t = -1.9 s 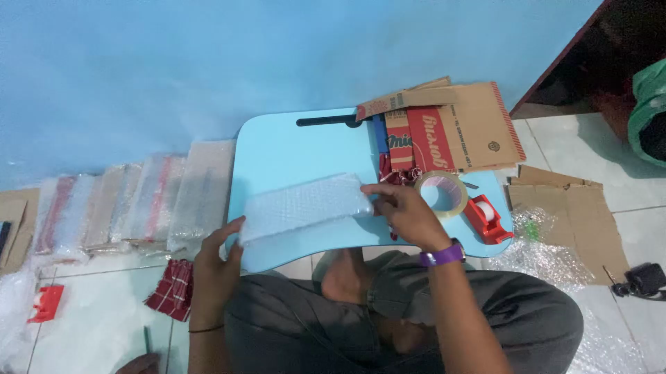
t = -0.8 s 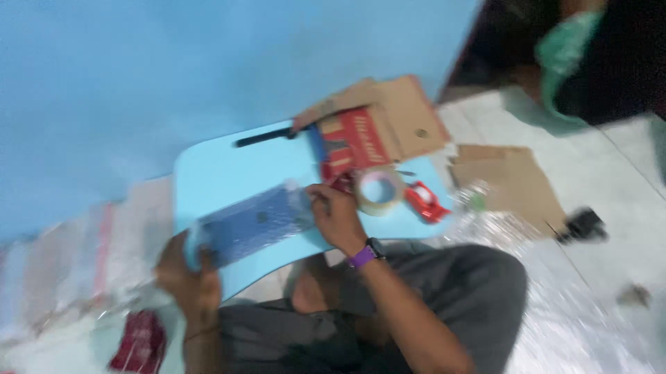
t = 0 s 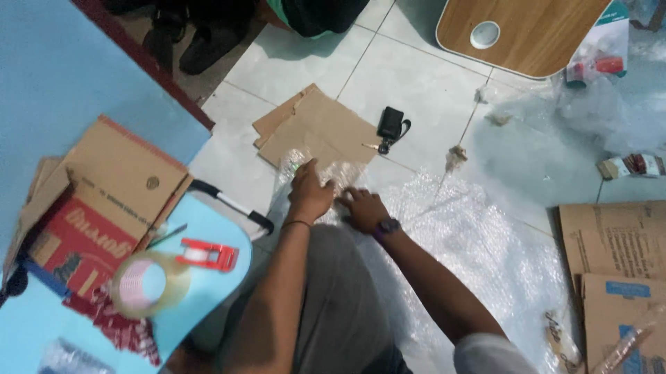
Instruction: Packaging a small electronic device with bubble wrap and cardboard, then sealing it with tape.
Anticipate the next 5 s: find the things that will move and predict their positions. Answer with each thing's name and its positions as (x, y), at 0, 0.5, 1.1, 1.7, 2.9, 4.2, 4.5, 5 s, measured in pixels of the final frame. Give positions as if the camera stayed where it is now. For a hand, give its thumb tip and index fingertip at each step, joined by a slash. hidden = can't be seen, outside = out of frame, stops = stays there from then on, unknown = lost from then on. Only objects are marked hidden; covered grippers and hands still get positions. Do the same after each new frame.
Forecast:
square light-brown cardboard sheet: (323, 135) (323, 135) (324, 141) (321, 137) outside outside outside outside
green lighter: (297, 166) (302, 174) (297, 220) stops
large bubble wrap sheet: (463, 260) (467, 265) (439, 248) stops
left hand: (332, 182)/(317, 161) (296, 176)/(268, 160) (291, 174)/(270, 165) (264, 136)/(251, 137) outside outside outside outside
right hand: (344, 217)/(341, 200) (409, 206)/(413, 206) (359, 176)/(365, 186) (364, 173)/(364, 164) outside/(244, 324) outside outside outside

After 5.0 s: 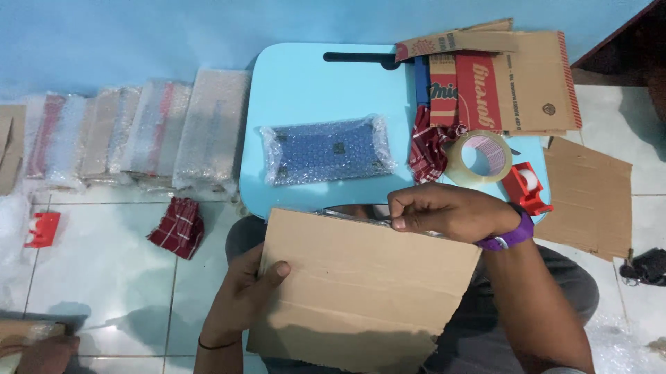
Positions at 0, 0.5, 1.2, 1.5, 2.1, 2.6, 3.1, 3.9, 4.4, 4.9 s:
bubble-wrapped blue device: (326, 152) (326, 152) hidden hidden (351, 168) (397, 145) (534, 114) (314, 143) (315, 137) (327, 139)
square light-brown cardboard sheet: (359, 291) (324, 273) (323, 152) (322, 148) (276, 105) (303, 138) (329, 160) (324, 164) (316, 158) (320, 157)
left hand: (284, 264)/(300, 236) (245, 252)/(253, 240) (272, 127)/(239, 110) (277, 118)/(239, 101) (202, 111)/(193, 103) (230, 123)/(219, 114) (258, 130)/(258, 114) (261, 170)/(262, 150) (261, 174)/(266, 150) (275, 176)/(271, 154)
right hand: (394, 224)/(412, 231) (424, 231)/(408, 214) (407, 186)/(410, 176) (417, 178)/(412, 171) (373, 152)/(387, 147) (403, 150)/(400, 147) (635, 138)/(656, 140) (382, 127)/(379, 126) (382, 151)/(378, 129) (382, 152)/(384, 124)

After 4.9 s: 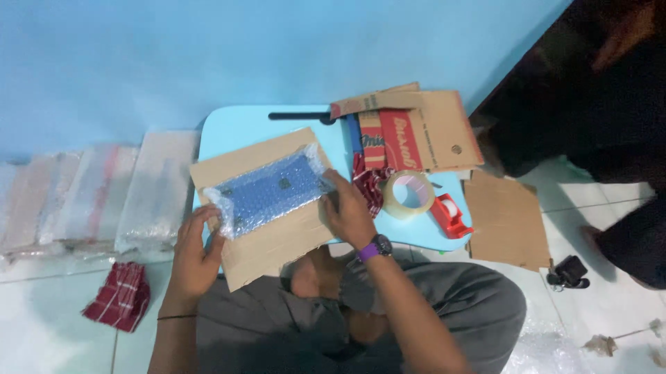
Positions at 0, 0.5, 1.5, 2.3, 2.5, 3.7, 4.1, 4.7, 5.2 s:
bubble-wrapped blue device: (271, 193) (269, 194) (268, 195) (264, 178) (264, 180) (264, 204) hidden hidden hidden
square light-brown cardboard sheet: (268, 210) (268, 210) (271, 203) (268, 188) (268, 186) (267, 204) (265, 206) (268, 203) (271, 215)
left hand: (224, 232)/(220, 211) (222, 235)/(215, 210) (232, 233)/(221, 224) (226, 194)/(205, 175) (229, 172)/(206, 151) (257, 210)/(250, 196) (262, 216)/(250, 200) (262, 218)/(252, 201) (264, 232)/(257, 219)
right hand: (324, 200)/(324, 175) (325, 197)/(320, 183) (301, 194)/(302, 188) (270, 227)/(270, 209) (268, 227)/(268, 212) (268, 240)/(273, 218) (269, 238)/(271, 207) (271, 240)/(268, 198) (266, 219)/(265, 185)

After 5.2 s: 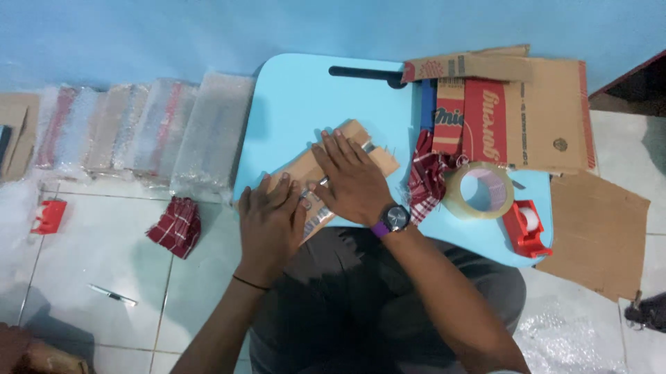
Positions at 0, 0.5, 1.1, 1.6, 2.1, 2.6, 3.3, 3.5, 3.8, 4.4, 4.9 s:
square light-brown cardboard sheet: (315, 182) (328, 193) (341, 180) (341, 175) (341, 180) (341, 179) (341, 178) (341, 179) (334, 180) (332, 188) (330, 199)
left hand: (304, 201)/(299, 184) (335, 229)/(324, 199) (366, 238)/(344, 190) (366, 230)/(350, 180) (367, 229)/(350, 183) (372, 231)/(367, 199) (382, 256)/(378, 219) (386, 254)/(377, 222) (379, 247)/(377, 206) (401, 283)/(382, 263) (380, 260)/(347, 239)
right hand: (308, 186)/(314, 148) (313, 164)/(314, 141) (319, 145)/(305, 130) (317, 132)/(311, 122) (316, 133)/(311, 107) (312, 135)/(310, 104) (314, 137)/(312, 106) (309, 139)/(310, 102) (291, 158)/(331, 99) (298, 181)/(317, 114) (289, 216)/(274, 144)

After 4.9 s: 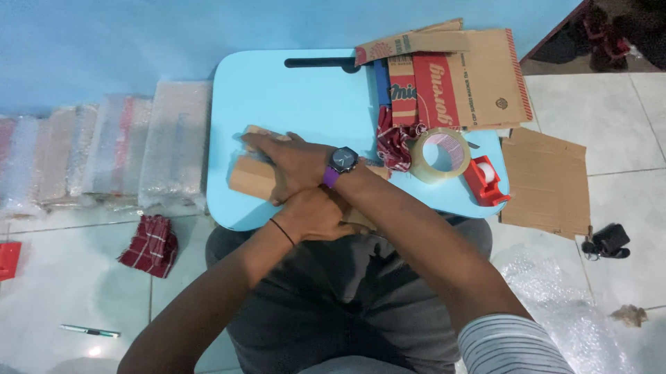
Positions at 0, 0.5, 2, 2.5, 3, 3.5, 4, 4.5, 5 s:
bubble-wrapped blue device: hidden (267, 165) hidden hidden (346, 172) (337, 172) (318, 172) (298, 172) (298, 172)
roll of clear packing tape: (440, 155) (440, 155) (440, 155) (440, 155) (443, 157) (416, 196) (322, 165) (321, 164) (327, 167)
left hand: (365, 231)/(330, 219) (365, 215)/(349, 152) (306, 167)/(308, 153) (305, 167)/(312, 152) (305, 167)/(310, 156) (307, 170)/(311, 158) (278, 172)/(275, 127) (224, 205)/(240, 181) (310, 225)/(290, 191)
right hand: (270, 205)/(243, 136) (332, 235)/(347, 146) (325, 177)/(322, 154) (332, 176)/(330, 155) (425, 177)/(429, 167) (443, 219)/(438, 206) (320, 191)/(316, 181) (328, 199)/(324, 176) (358, 284)/(354, 265)

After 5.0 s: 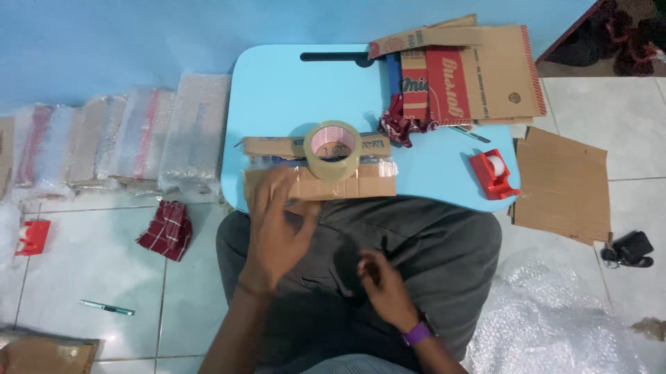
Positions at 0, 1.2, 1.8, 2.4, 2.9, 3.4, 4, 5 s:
roll of clear packing tape: (333, 150) (373, 291) (373, 335) (424, 326) (414, 187) (376, 120) (368, 124) (362, 123)
left hand: (315, 205)/(297, 171) (355, 336)/(343, 262) outside/(354, 296) outside/(415, 302) (424, 276)/(412, 135) (351, 173)/(344, 65) (357, 163)/(348, 81) (357, 164)/(351, 95)
right hand: (362, 273)/(359, 255) (388, 341)/(369, 289) outside/(371, 329) outside/(458, 248) (438, 284)/(460, 131) (378, 173)/(397, 81) (374, 171)/(391, 84) (372, 172)/(399, 102)

